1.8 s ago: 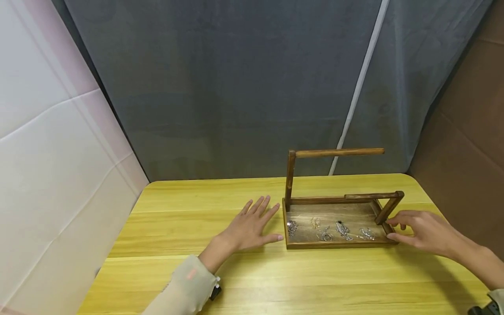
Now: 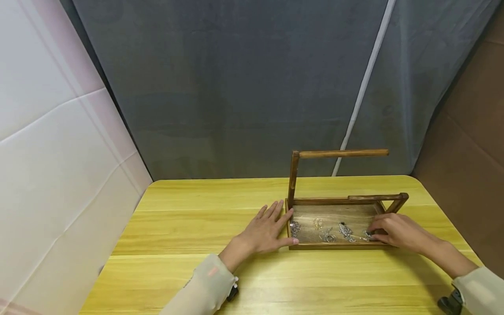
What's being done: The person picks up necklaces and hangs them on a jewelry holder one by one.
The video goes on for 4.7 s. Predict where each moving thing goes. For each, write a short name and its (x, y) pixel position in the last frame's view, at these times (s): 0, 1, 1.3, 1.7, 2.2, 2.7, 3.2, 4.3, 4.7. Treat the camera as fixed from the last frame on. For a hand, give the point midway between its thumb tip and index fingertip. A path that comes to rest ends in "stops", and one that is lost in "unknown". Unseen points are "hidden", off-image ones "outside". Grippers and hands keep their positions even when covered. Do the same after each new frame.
thin silver necklace with curved pendant: (368, 235) (367, 235) (366, 235) (366, 235) (364, 233) (363, 233) (363, 228) (363, 219) (364, 212)
right hand: (357, 235) (354, 233) (354, 233) (352, 233) (352, 230) (351, 230) (352, 224) (353, 217) (356, 211)

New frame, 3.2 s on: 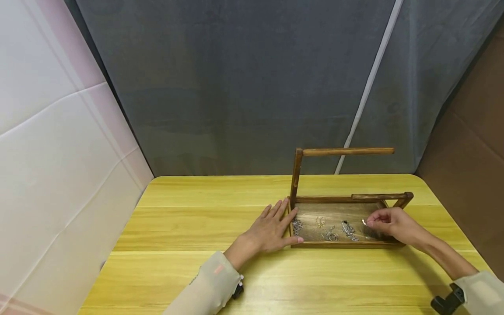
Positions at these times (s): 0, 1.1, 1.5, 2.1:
thin silver necklace with curved pendant: (366, 227) (367, 219) (368, 211) (369, 197)
right hand: (355, 223) (357, 217) (360, 210) (361, 196)

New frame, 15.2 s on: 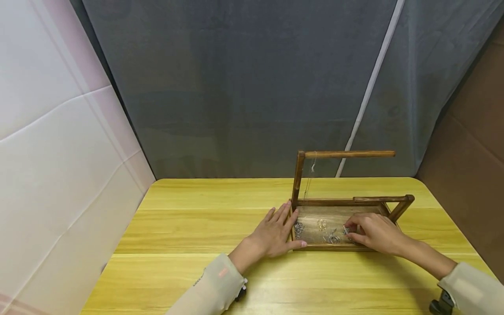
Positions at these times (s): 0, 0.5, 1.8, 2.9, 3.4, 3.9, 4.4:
right hand: (335, 231) (336, 231) (335, 233) (345, 228) (349, 223) (351, 215) unknown

